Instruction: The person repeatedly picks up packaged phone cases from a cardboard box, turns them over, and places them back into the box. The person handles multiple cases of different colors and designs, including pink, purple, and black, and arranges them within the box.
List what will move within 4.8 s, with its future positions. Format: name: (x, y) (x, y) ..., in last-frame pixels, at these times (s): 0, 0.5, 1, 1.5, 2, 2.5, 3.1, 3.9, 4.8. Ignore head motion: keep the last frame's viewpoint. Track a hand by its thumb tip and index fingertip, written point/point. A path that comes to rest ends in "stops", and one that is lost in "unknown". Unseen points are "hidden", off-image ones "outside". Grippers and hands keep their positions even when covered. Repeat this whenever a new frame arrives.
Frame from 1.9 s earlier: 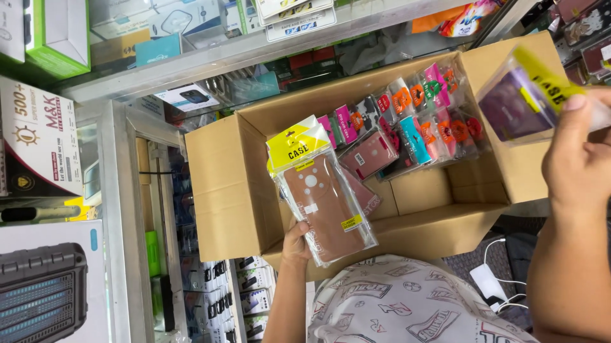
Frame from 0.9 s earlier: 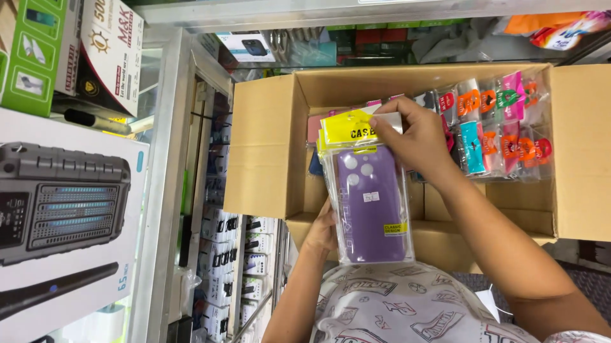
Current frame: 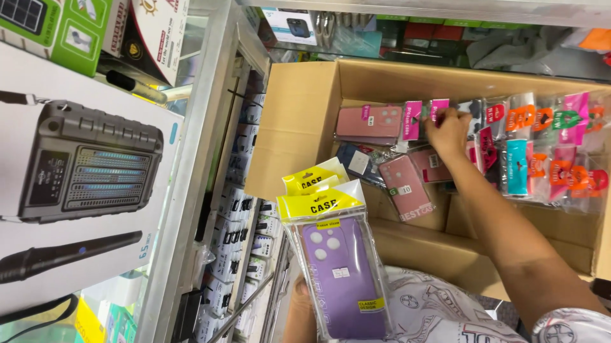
purple phone case in yellow-header packet: (338, 262) (330, 265) (333, 264) (343, 254) (360, 243) (353, 241) (333, 259) (331, 267) (335, 261)
bunch of pink cases in magenta-header packets: (377, 122) (376, 119) (374, 118) (407, 133) (502, 213) (534, 221) (548, 217) stops
dusty pink packaged case with green sticker: (406, 188) (406, 188) (406, 188) (406, 188) (406, 188) (406, 188) (404, 189) (407, 176) (369, 162)
navy blue packaged phone case: (359, 162) (359, 162) (359, 162) (359, 162) (359, 162) (359, 162) (359, 162) (359, 162) (358, 141)
left hand: (303, 289)/(327, 261) (298, 294)/(324, 270) (299, 290)/(326, 266) (307, 273)/(332, 257) (317, 270)/(347, 262) (309, 272)/(337, 267) (298, 298)/(325, 284) (303, 292)/(326, 268) (304, 283)/(327, 258)
right hand: (424, 119)/(439, 113) (399, 122)/(419, 125) (388, 129)/(403, 119) (424, 147)/(441, 128) (522, 231)/(536, 207) (560, 241)/(573, 211) (395, 173)/(385, 149) (409, 176)/(397, 156) (389, 168)/(398, 163)

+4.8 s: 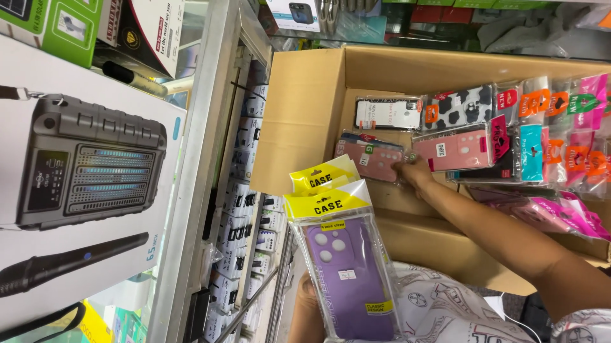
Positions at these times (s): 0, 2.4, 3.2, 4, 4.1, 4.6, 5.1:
purple phone case in yellow-header packet: (344, 263) hidden (360, 258) (387, 248) (391, 247) (400, 241) (413, 235)
dusty pink packaged case with green sticker: (370, 159) (378, 107) (453, 203) (461, 208) stops
right hand: (393, 165)/(403, 159) (394, 110)/(412, 95) (483, 212)/(496, 181) (512, 222)/(534, 189) (517, 220)/(544, 189) (453, 265)/(455, 223) (435, 257)/(435, 234)

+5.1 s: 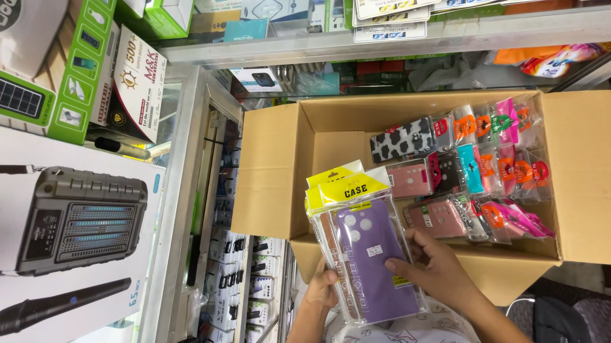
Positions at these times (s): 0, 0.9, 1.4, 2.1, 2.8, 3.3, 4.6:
purple phone case in yellow-header packet: (372, 248) (389, 151) (337, 179) (330, 157) (336, 118) (335, 119) (320, 131)
brown phone case in yellow-header packet: hidden (303, 248) (297, 258) (293, 254) (289, 250) (294, 254) (348, 251)
left hand: (334, 274)/(347, 242) (282, 280)/(306, 249) (277, 289)/(300, 263) (275, 285)/(298, 259) (275, 281)/(298, 254) (280, 285)/(302, 257) (326, 277)/(336, 234)
right hand: (389, 266)/(390, 245) (401, 166)/(400, 156) (341, 168)/(327, 168) (347, 154)/(339, 149) (343, 128)/(344, 120) (342, 130)/(343, 123) (372, 257)/(370, 235)

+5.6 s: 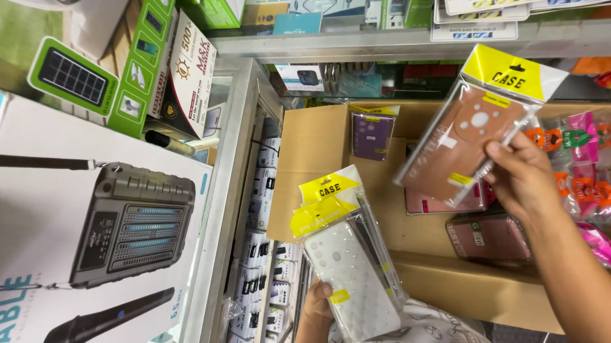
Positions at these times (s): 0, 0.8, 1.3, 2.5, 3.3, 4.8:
brown phone case in yellow-header packet: (475, 129) (376, 135) (375, 133) (368, 149) (368, 149) hidden
white quilted phone case in yellow-header packet: (347, 272) (341, 268) (344, 270) (406, 284) (463, 154) (367, 148)
maroon phone case in yellow-header packet: hidden hidden hidden hidden (355, 279) (338, 270)
left hand: (330, 290)/(346, 257) (324, 289)/(341, 256) (328, 291)/(348, 259) (387, 294)/(386, 249) (342, 295)/(349, 263) (318, 285)/(337, 261)
right hand: (490, 148)/(488, 135) (386, 143)/(391, 140) (386, 138)/(396, 135) (424, 278)/(425, 262) (475, 170)/(471, 156) (386, 156)/(391, 150)

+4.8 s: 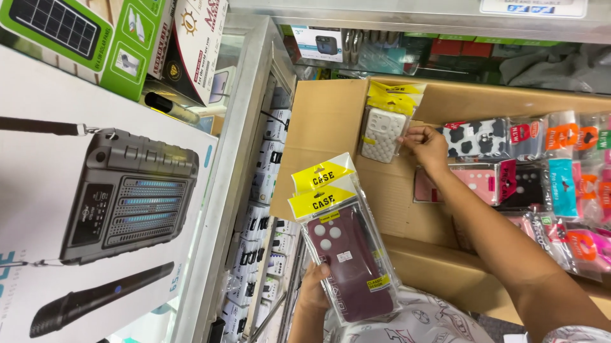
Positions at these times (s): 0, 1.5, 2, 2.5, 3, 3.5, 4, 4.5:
white quilted phone case in yellow-header packet: (385, 130) (382, 144) hidden hidden hidden hidden hidden hidden
maroon phone case in yellow-header packet: (347, 253) (484, 177) (385, 149) (380, 145) (380, 143) (375, 141) stops
black phone case with small sticker in yellow-header packet: hidden (350, 245) (337, 248) (332, 246) (342, 245) (365, 239) (421, 250) (431, 248)
left hand: (326, 266)/(344, 243) (335, 273)/(339, 245) (325, 281)/(327, 245) (322, 279)/(324, 244) (330, 276)/(332, 246) (352, 272)/(353, 242) (403, 281)/(394, 242) (393, 261)/(394, 241)
right hand: (402, 140)/(408, 135) (507, 187)/(507, 173) (398, 155)/(405, 150) (391, 152)/(400, 152) (398, 147)/(408, 140) (422, 194)/(417, 190) (437, 253)/(429, 239) (450, 253)/(443, 242)

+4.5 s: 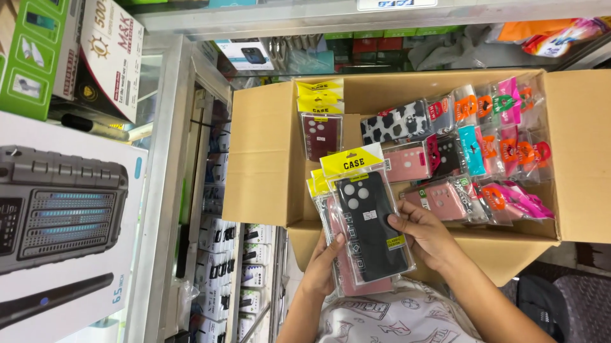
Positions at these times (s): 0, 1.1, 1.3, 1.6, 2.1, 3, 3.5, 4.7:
black phone case with small sticker in yellow-header packet: (369, 215) (340, 129) (329, 136) (324, 134) (320, 133) (320, 133) (320, 133) hidden
pink phone case in yellow-header packet: hidden (304, 236) (300, 239) (298, 243) (306, 240) (371, 224) (377, 181) (317, 148)
black phone case with large label in yellow-header packet: hidden hidden hidden hidden hidden (330, 202) (323, 223) (289, 245)
left hand: (341, 236)/(343, 218) (296, 255)/(298, 230) (293, 260)/(293, 232) (284, 264)/(291, 237) (291, 259)/(297, 233) (342, 227)/(339, 203) (314, 236)/(310, 211) (282, 271)/(272, 240)
right hand: (392, 218)/(386, 211) (356, 146)/(356, 134) (345, 149)/(346, 140) (340, 148)/(344, 144) (343, 150)/(348, 143) (387, 224)/(381, 210) (399, 179)/(397, 171) (334, 151)/(337, 148)

